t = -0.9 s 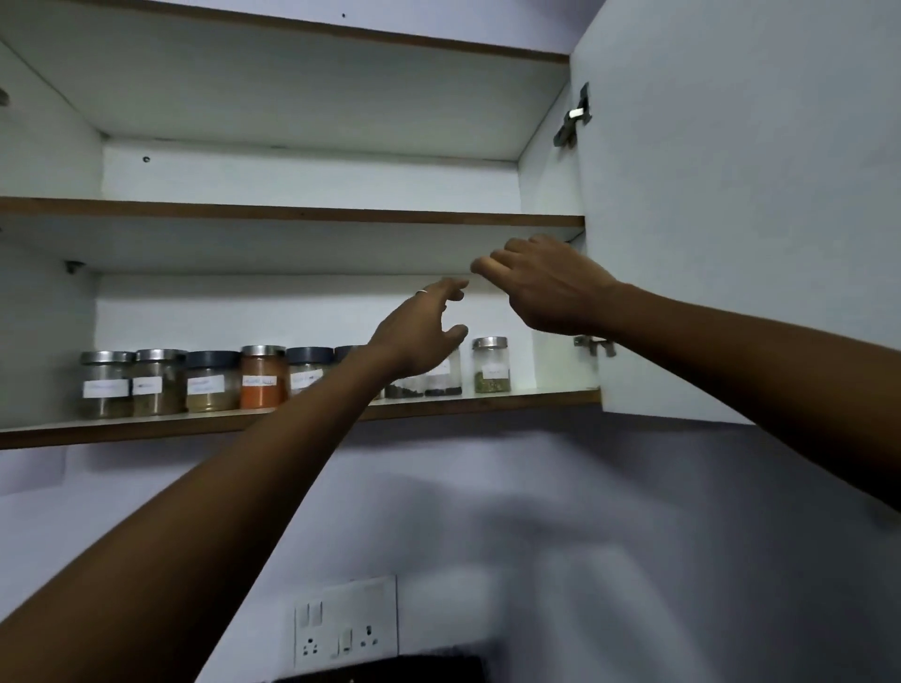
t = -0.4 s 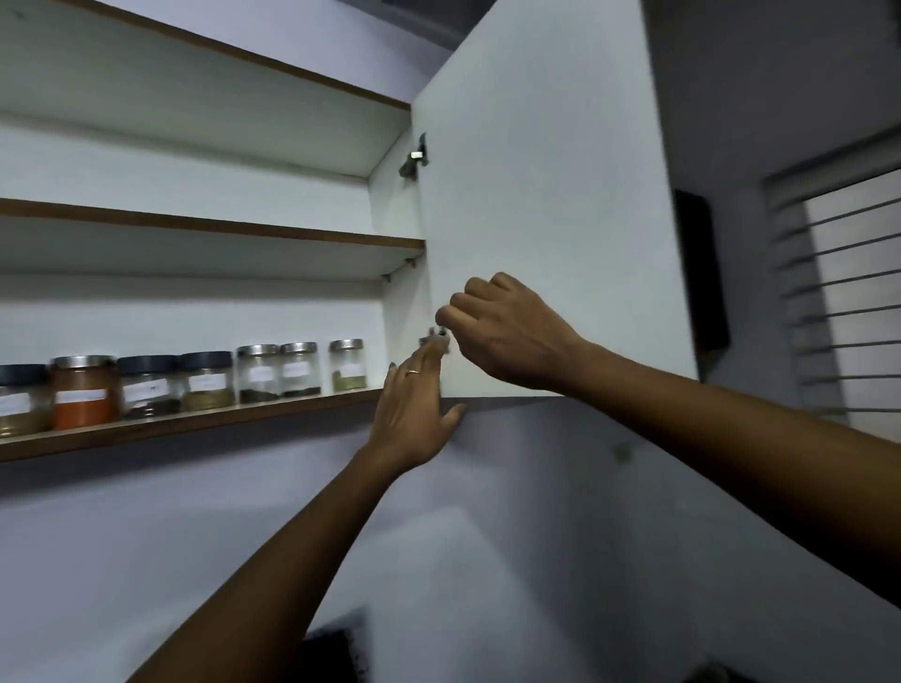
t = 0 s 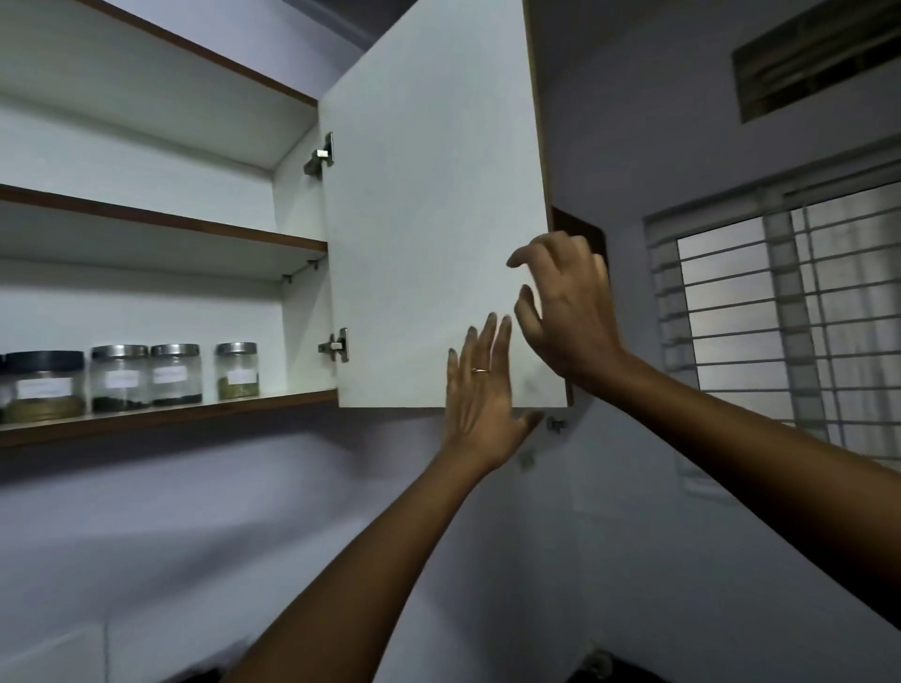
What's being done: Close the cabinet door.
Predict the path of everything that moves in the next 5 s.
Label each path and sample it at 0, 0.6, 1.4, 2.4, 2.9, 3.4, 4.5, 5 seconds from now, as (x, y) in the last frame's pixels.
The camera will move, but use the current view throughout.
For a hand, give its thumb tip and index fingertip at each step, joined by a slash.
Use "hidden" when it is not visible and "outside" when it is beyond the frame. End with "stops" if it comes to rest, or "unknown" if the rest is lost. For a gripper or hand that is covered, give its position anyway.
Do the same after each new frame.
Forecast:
wooden cabinet door with white inner face: (436, 211) (445, 219) (409, 218) (247, 220) (190, 246) (189, 244) (183, 256) (181, 236)
left hand: (548, 403)/(500, 314) (562, 386)/(519, 322) (492, 384)/(467, 336) (191, 438)/(151, 360) (61, 460)/outside (36, 461)/(10, 398) (50, 469)/(19, 405) outside
right hand: (530, 289)/(517, 261) (542, 356)/(566, 305) (478, 364)/(506, 315) (140, 433)/(165, 348) outside/(39, 390) outside/(35, 396) (55, 490)/(56, 409) outside

